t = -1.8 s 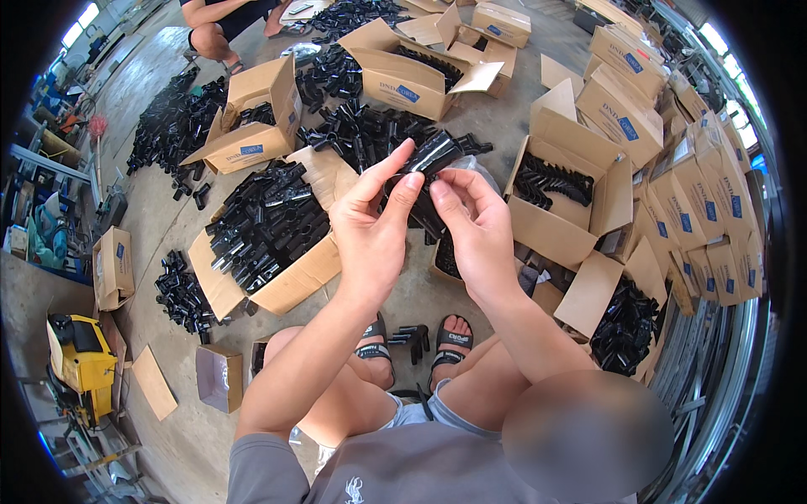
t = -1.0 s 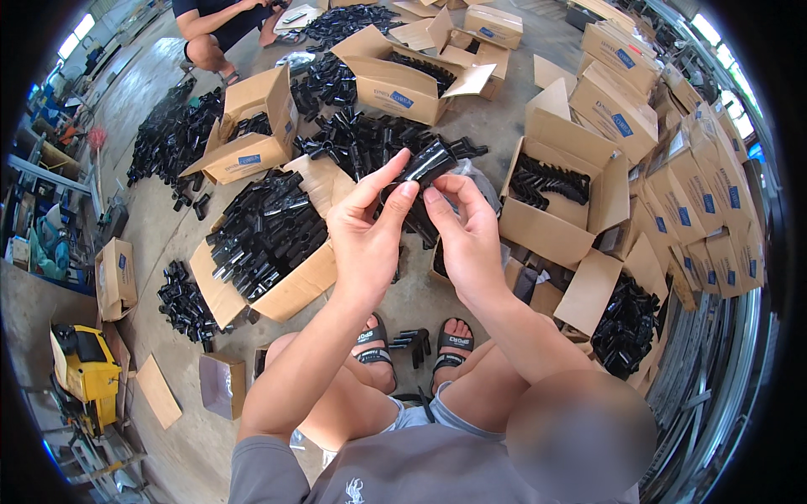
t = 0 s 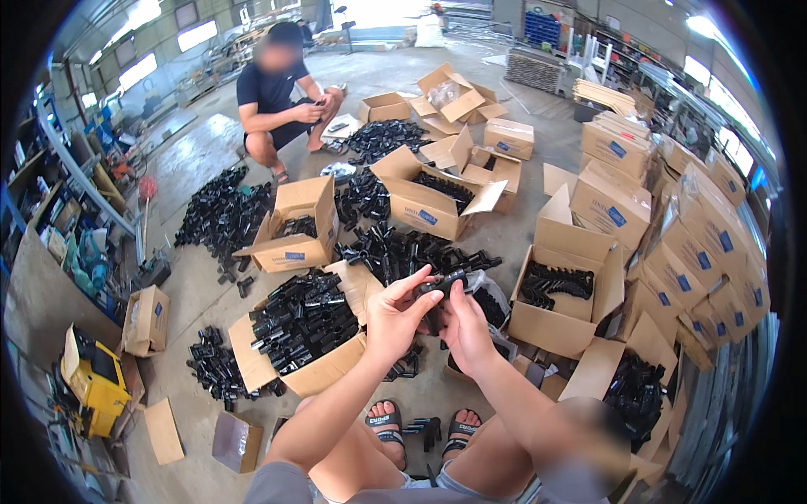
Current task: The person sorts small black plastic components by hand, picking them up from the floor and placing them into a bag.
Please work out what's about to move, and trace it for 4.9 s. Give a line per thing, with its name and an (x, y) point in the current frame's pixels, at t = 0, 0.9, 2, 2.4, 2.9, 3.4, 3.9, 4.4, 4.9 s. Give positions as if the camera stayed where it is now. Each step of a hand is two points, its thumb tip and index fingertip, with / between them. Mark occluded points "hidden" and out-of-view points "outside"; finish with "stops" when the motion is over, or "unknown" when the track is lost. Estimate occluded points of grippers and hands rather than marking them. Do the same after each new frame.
black elbow joint half: hidden hidden hidden hidden hidden (390, 363) (442, 368) (464, 246) (446, 278)
black elbow joint half: hidden hidden (428, 426) (430, 421) (456, 392) (492, 399) (529, 405) (502, 270) (464, 273)
left hand: (432, 293)/(424, 265) (403, 423)/(406, 408) (422, 425)/(424, 413) (423, 423)/(425, 419) (452, 389)/(454, 378) (425, 365)/(423, 362) (442, 362)/(440, 362) (463, 265)/(465, 259) (448, 298)/(448, 277)
right hand: (450, 283)/(431, 285) (606, 493)/(592, 487) (544, 427)/(531, 436) (490, 410)/(487, 415) (449, 394)/(445, 393) (498, 417)/(501, 414) (520, 396)/(528, 392) (520, 276)/(518, 257) (463, 294)/(465, 271)

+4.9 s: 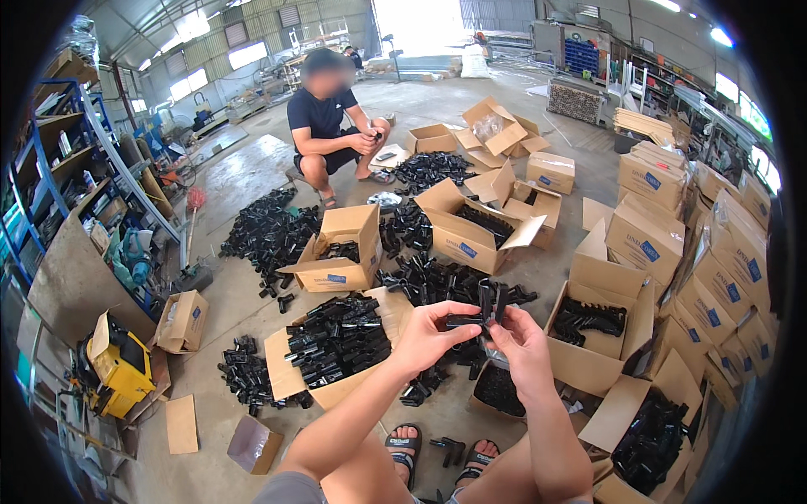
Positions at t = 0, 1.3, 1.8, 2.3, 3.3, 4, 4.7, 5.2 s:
black elbow joint half: (479, 312) (506, 320) (479, 306) (473, 335) (461, 328) (452, 317) (451, 302) (466, 309)
small black bolt: hidden hidden hidden hidden hidden (523, 309) (484, 306) (484, 318)
left hand: (479, 330)/(482, 311) (501, 318)/(497, 290) (472, 299)/(468, 280) (469, 337)/(464, 316) (459, 333)/(455, 315) (439, 306)/(441, 299) (419, 295)/(433, 288) (440, 303)/(449, 294)
right hand: (493, 328)/(498, 307) (525, 322)/(526, 307) (577, 295)/(564, 292) (521, 340)/(522, 338) (506, 344)/(510, 338) (529, 308)/(527, 304) (485, 315)/(489, 305) (483, 324)/(487, 315)

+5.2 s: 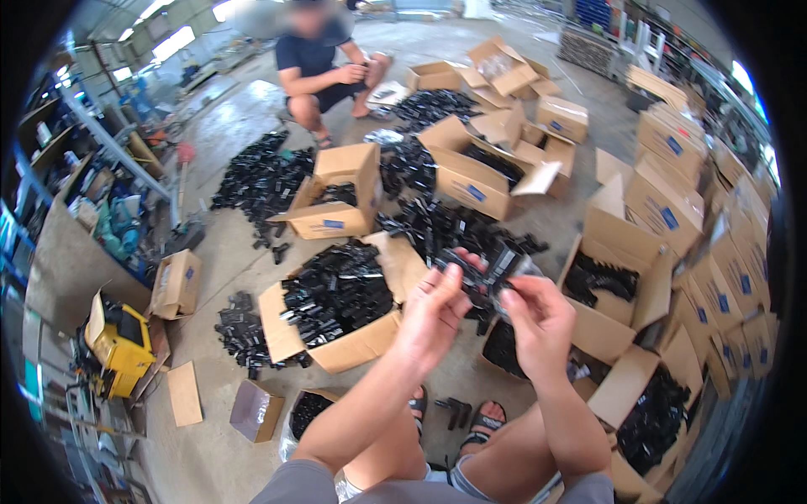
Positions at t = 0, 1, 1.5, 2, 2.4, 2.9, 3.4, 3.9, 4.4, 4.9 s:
black elbow joint half: (485, 273) (506, 285) (503, 291) (504, 301) (506, 304) (499, 300) (488, 299) (481, 286) (492, 272) (490, 276)
small black nut: hidden hidden hidden hidden hidden hidden hidden (528, 303) (500, 279) (498, 283)
left hand: (454, 265)/(464, 253) (503, 309)/(497, 265) (486, 287)/(500, 286) (491, 291)/(499, 285) (495, 295)/(503, 287) (486, 288)/(492, 279) (485, 296)/(481, 279) (476, 277)/(473, 267) (487, 279)/(480, 259) (487, 284)/(479, 261)
right hand: (507, 294)/(511, 282) (523, 284)/(510, 291) (504, 290)/(498, 285) (522, 285)/(528, 276) (527, 288)/(533, 285) (558, 262)/(549, 258) (521, 349)/(525, 343) (531, 304)/(533, 302) (506, 284)/(504, 277) (503, 289)/(506, 279)

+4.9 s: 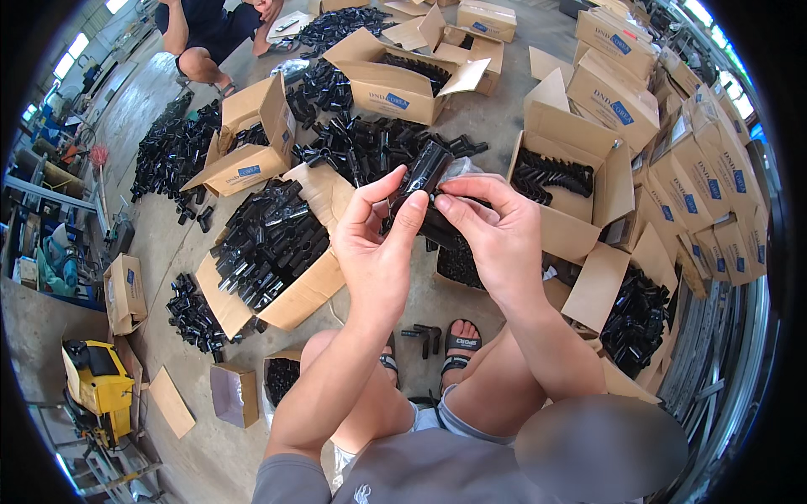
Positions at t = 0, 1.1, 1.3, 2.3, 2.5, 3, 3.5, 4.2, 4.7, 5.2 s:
black elbow joint half: (422, 186) (434, 179) (429, 181) (427, 180) (425, 180) (421, 187) (415, 225) (422, 230) (402, 210) (388, 188)
left hand: (420, 198)/(403, 170) (433, 204)/(415, 175) (431, 203)/(413, 174) (427, 202)/(410, 172) (424, 203)/(407, 172) (418, 200)/(407, 167) (418, 233)/(417, 194) (418, 234)/(413, 196) (399, 225)/(388, 190) (376, 187)/(369, 166)
right hand: (443, 200)/(444, 187) (452, 200)/(446, 193) (451, 194)/(451, 186) (449, 198)/(444, 191) (446, 197)/(442, 189) (432, 228)/(441, 201) (438, 252)/(444, 218) (476, 223)/(472, 205) (468, 203)/(469, 197) (476, 184)/(477, 180)

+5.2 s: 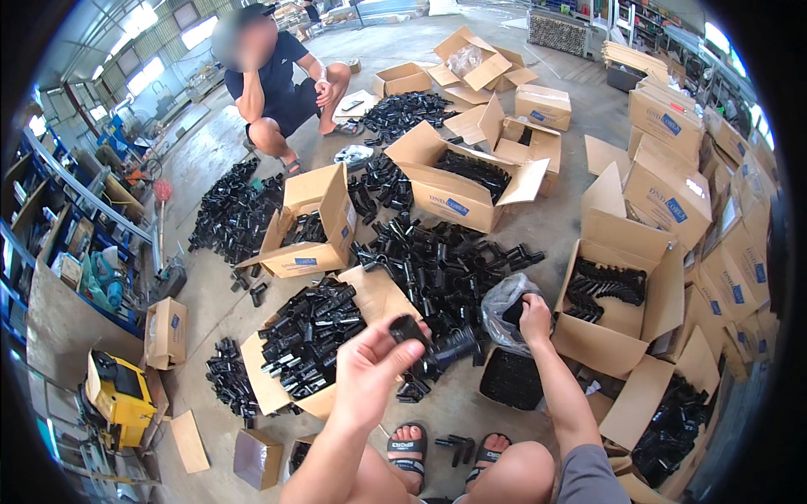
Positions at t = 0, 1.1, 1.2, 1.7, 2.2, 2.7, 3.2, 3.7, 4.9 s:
black elbow joint half: (431, 346) (434, 358) (441, 362) (458, 377) (461, 376) (492, 366) (488, 378) (478, 379) (452, 376)
left hand: (419, 346)/(414, 319) (384, 360)/(407, 337) (391, 364)/(413, 340) (422, 384)/(416, 342) (439, 395)/(422, 343) (482, 400)/(473, 345) (467, 377)/(478, 357) (448, 370)/(458, 350) (432, 373)/(433, 351)
right hand: (526, 303)/(527, 298) (484, 393)/(492, 379) (486, 389)/(494, 376) (501, 383)/(493, 369) (506, 382)/(494, 369) (508, 358)/(492, 350) (509, 359)/(511, 326) (514, 393)/(520, 386) (518, 363)/(519, 354)

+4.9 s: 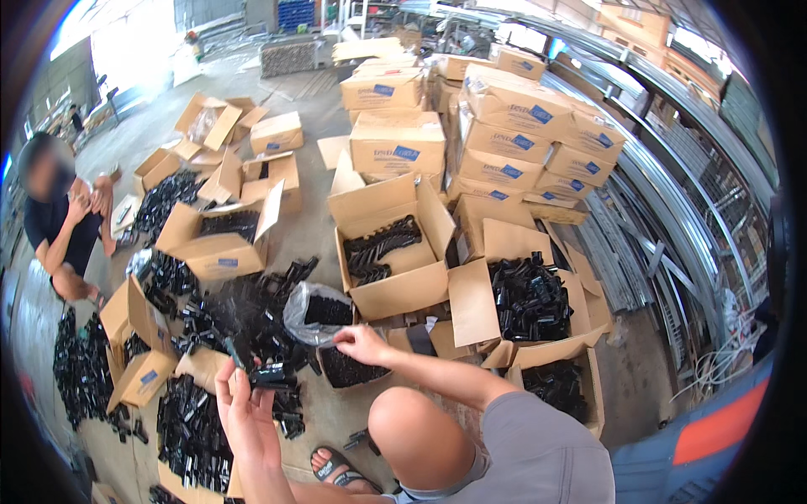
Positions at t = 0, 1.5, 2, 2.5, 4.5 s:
black elbow joint half: (256, 369) (259, 350) stops
left hand: (237, 372)/(234, 360) (263, 366)/(240, 351) stops
right hand: (339, 345)/(337, 339) (275, 356)/(274, 349) stops

